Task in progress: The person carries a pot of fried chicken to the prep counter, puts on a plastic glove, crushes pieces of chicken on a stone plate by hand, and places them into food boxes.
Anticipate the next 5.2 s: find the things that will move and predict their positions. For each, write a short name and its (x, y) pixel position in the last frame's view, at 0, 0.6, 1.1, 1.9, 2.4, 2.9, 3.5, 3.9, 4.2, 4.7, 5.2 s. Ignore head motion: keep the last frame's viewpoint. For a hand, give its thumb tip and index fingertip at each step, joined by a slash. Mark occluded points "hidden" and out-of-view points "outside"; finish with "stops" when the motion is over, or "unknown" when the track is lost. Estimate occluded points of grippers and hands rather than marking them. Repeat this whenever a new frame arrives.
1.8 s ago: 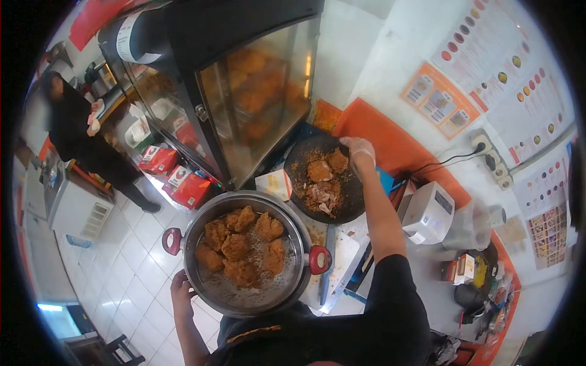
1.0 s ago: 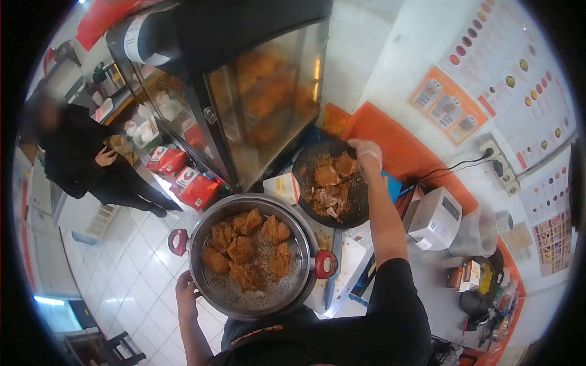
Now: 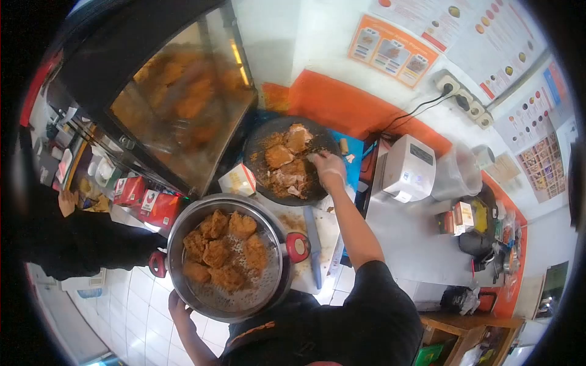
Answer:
left hand: (181, 294)/(180, 288) (181, 295)/(180, 288) (181, 293)/(181, 287) (181, 293)/(180, 287) (182, 295)/(179, 287) (182, 292)/(182, 286) (163, 283)/(164, 273) (138, 233)/(138, 230) (128, 204)/(127, 198) (119, 196)/(114, 185) (141, 216)/(137, 210)
right hand: (314, 156)/(322, 154) (323, 146)/(326, 134) (304, 146)/(288, 124) (298, 138)/(297, 128) (329, 119)/(322, 112) (322, 246)/(315, 236) (293, 281)/(289, 269) (287, 294)/(282, 280) (292, 293)/(290, 282) (279, 297)/(274, 285) (283, 291)/(276, 279)

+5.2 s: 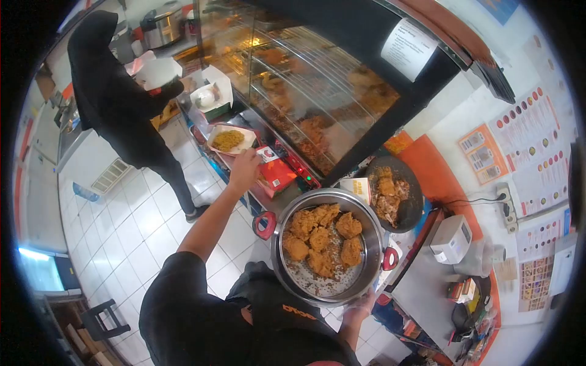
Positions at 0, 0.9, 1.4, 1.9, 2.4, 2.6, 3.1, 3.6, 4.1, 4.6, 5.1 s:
crushed fried chicken piece: (401, 188) (401, 188) (401, 188) (403, 188) (395, 186) (394, 185) (401, 183) (415, 182) (333, 189) (283, 180) (279, 184)
left hand: (258, 168)/(259, 160) (287, 159)/(288, 153) (255, 198)/(255, 197) (263, 248)/(272, 248) (268, 250)/(277, 248) (268, 248)/(276, 246) (268, 246)/(275, 245) (271, 245)/(274, 243) (274, 255)/(274, 247) stops
right hand: (372, 289)/(365, 278) (374, 289)/(369, 280) (402, 281)/(400, 281) (417, 195)/(418, 184) (404, 196)/(399, 182) (403, 194)/(398, 183) (408, 182)/(408, 176) (437, 179)/(428, 171) (361, 177)/(345, 174) (284, 176)/(286, 165) (427, 208)/(426, 200)

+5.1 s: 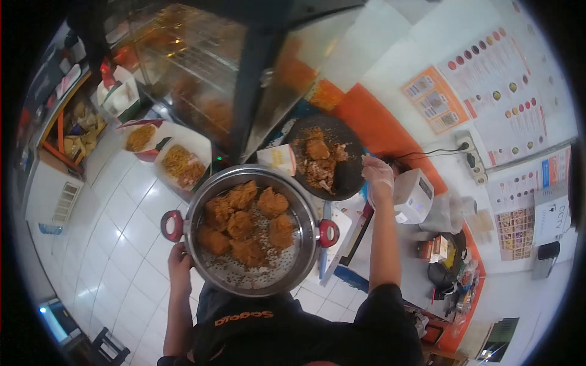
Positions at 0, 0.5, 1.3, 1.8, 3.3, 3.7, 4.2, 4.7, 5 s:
dark stone pestle: (343, 174) (343, 174) (343, 174) hidden (351, 163) stops
right hand: (365, 169)/(363, 160) (341, 155)/(342, 144) (353, 138)/(350, 133) (276, 172)/(261, 166) (358, 171)/(362, 161) (341, 183)/(340, 182) (328, 178)/(332, 179) (367, 177)/(383, 164) (319, 171)/(342, 160)

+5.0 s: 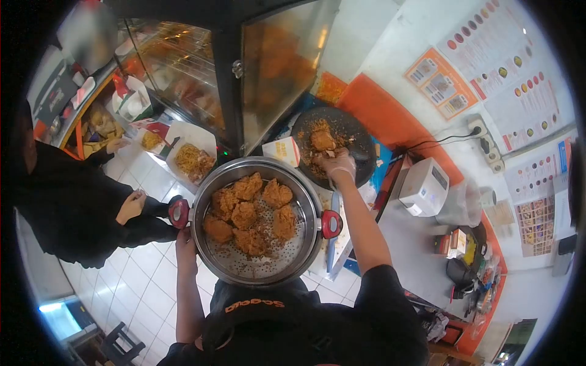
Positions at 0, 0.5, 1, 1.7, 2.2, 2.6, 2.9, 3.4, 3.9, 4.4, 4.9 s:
steel steamer pot of fried chicken with red handles: (255, 221) (255, 221) (256, 221) (253, 222) (233, 228) (224, 224) (229, 222) (212, 217) (198, 217) (187, 214) (192, 191)
crushed fried chicken piece: (324, 161) (318, 164) (319, 162) (341, 169) (157, 184) (155, 146) (147, 150) hidden hidden hidden hidden
left hand: (195, 233)/(194, 226) (194, 233)/(193, 225) (194, 232)/(193, 224) (192, 235)/(189, 225) (187, 239)/(186, 225) (186, 238)/(183, 221) (191, 236)/(186, 216) (172, 241)/(176, 232) (145, 231)/(149, 224) (137, 223)/(141, 225) (145, 196)/(150, 199)
right hand: (322, 160)/(347, 149) (315, 157)/(341, 147) (315, 158)/(326, 156) (353, 154)/(339, 157) (155, 162)/(143, 175) (151, 132)/(147, 140) (153, 142)/(156, 140) (337, 213)/(338, 205) (292, 245)/(285, 238) (264, 239)/(256, 224) (254, 210)/(254, 203)

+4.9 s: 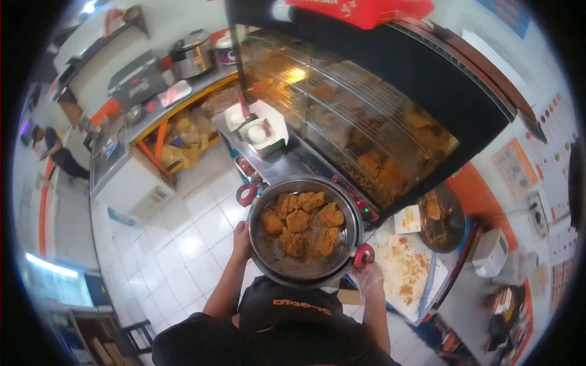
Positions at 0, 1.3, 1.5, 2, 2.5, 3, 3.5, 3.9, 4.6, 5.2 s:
steel steamer pot of fried chicken with red handles: (305, 230) (280, 210) (282, 211) (281, 211) (282, 210) (281, 211) (265, 206) (255, 198) (279, 205) (280, 206)
crushed fried chicken piece: (432, 209) (435, 198) (435, 191) (427, 197) (451, 203) (429, 224) (252, 129) (248, 137) stops
left hand: (248, 221)/(252, 226) (230, 199)/(238, 197) (230, 200)/(237, 197) (231, 198)/(237, 196) (233, 197)/(241, 194) (229, 204)/(231, 203) (226, 202)/(230, 207) (223, 200)/(226, 205) (226, 197)/(228, 201) (232, 199)/(233, 200)
right hand: (366, 259)/(364, 253) (433, 197)/(437, 195) (438, 189)/(438, 189) (433, 191)/(438, 191) (464, 203)/(462, 192) (448, 220)/(439, 205) (247, 105)/(240, 115) (243, 115)/(245, 116) (420, 238)/(428, 230) (422, 197)/(430, 206)

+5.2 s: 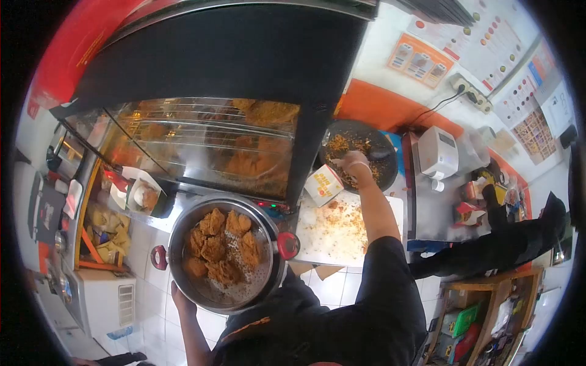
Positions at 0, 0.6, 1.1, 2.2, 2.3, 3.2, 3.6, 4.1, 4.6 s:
steel steamer pot of fried chicken with red handles: (223, 253) (222, 254) (211, 257) (209, 257) (207, 258) (224, 251) (228, 249) (232, 247) (235, 246)
left hand: (184, 279)/(185, 277) (180, 278)/(183, 281) (178, 280)/(183, 281) (177, 281)/(185, 277) (177, 282)/(184, 280) (152, 245)/(153, 238) (150, 244)/(156, 243) (170, 274)/(170, 268) (173, 283)/(171, 280)
right hand: (335, 160)/(347, 163) (347, 171)/(353, 170) (226, 225)/(218, 223) (287, 284)/(297, 278) (270, 289)/(273, 286) (260, 294)/(267, 289) (265, 291)/(272, 288) (268, 289)/(275, 286) (272, 286)/(279, 283)

